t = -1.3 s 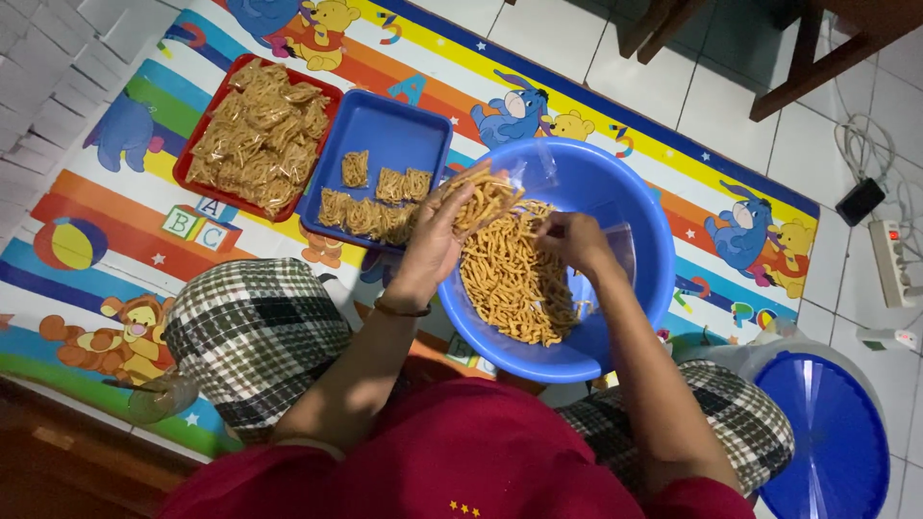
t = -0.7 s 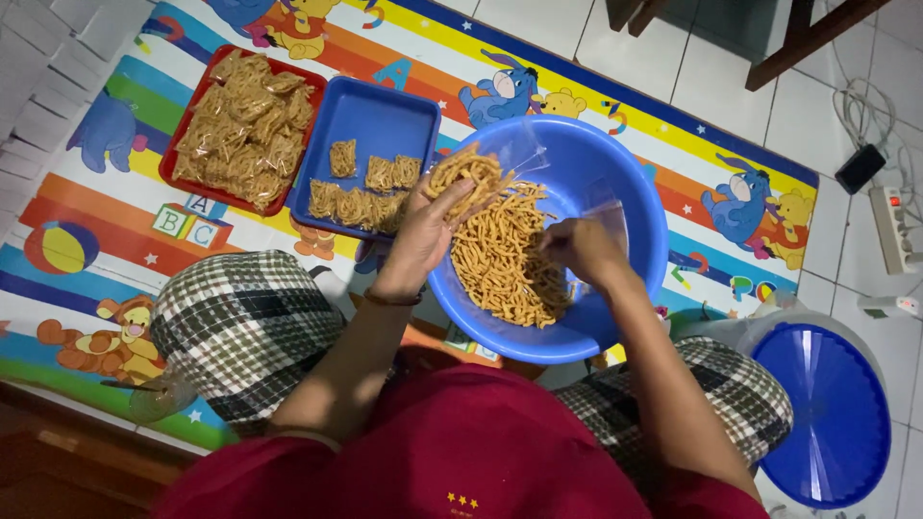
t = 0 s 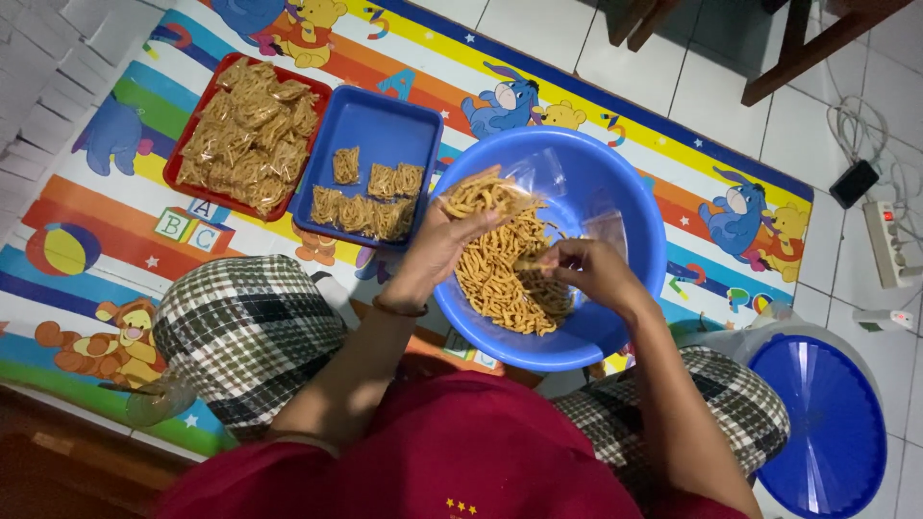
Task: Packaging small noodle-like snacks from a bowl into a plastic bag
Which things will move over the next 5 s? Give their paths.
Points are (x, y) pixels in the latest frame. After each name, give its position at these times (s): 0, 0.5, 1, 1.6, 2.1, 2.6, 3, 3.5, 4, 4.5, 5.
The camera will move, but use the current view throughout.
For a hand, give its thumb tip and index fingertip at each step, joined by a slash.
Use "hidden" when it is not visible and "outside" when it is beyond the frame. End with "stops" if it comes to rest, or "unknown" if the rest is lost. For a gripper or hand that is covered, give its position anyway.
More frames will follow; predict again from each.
clear plastic bag of snacks: (492, 193) (526, 220) (528, 232) (533, 236) (533, 235) (529, 242) (531, 247) (526, 241) (509, 215) (515, 214) (525, 223)
noodle-like snack stick: (531, 265) (607, 209) (580, 217) (568, 214) hidden hidden hidden hidden hidden hidden hidden
left hand: (492, 213)/(486, 174) (521, 251)/(524, 189) (525, 258)/(532, 207) (530, 255)/(539, 206) (518, 231)/(534, 202) (537, 256)/(506, 174) (538, 261)/(509, 183) (508, 220)/(533, 202) (480, 197)/(502, 180) (521, 240)/(517, 187) (522, 250)/(518, 201)
right hand: (550, 277)/(546, 267) (632, 209)/(642, 197) (603, 216)/(611, 194) (592, 219)/(611, 196) (602, 223)/(619, 203) (581, 232)/(603, 193) (565, 237)/(589, 194) (566, 224)/(578, 175) (553, 278)/(571, 271) (555, 287)/(557, 280) (628, 216)/(630, 206)

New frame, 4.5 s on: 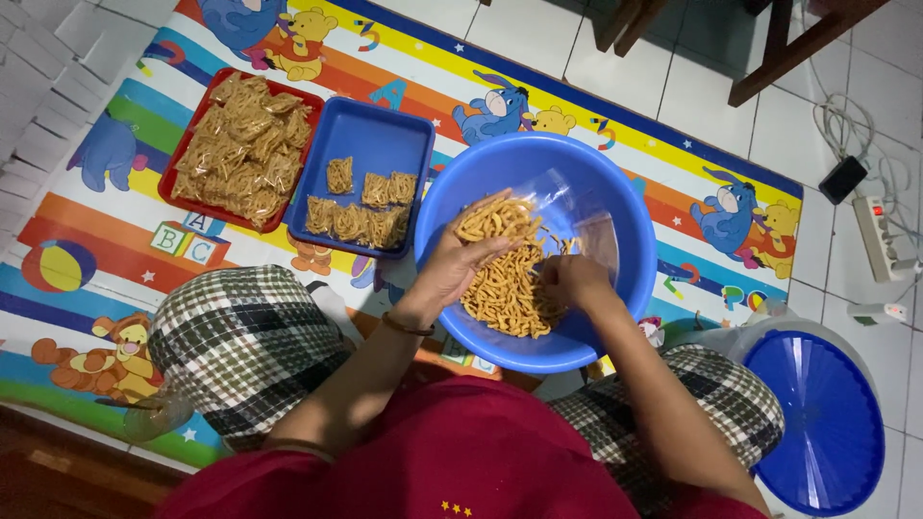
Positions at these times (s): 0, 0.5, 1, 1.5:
clear plastic bag of snacks: (505, 216) (515, 226) (525, 248) (520, 244)
noodle-like snack stick: hidden (602, 205) (548, 235) hidden
left hand: (511, 242)/(506, 190) (513, 252)/(508, 204) (525, 268)/(528, 224) (523, 265)/(525, 221)
right hand: (549, 289)/(551, 282) (616, 216)/(618, 207) (560, 243)/(562, 233) (540, 235)/(545, 232)

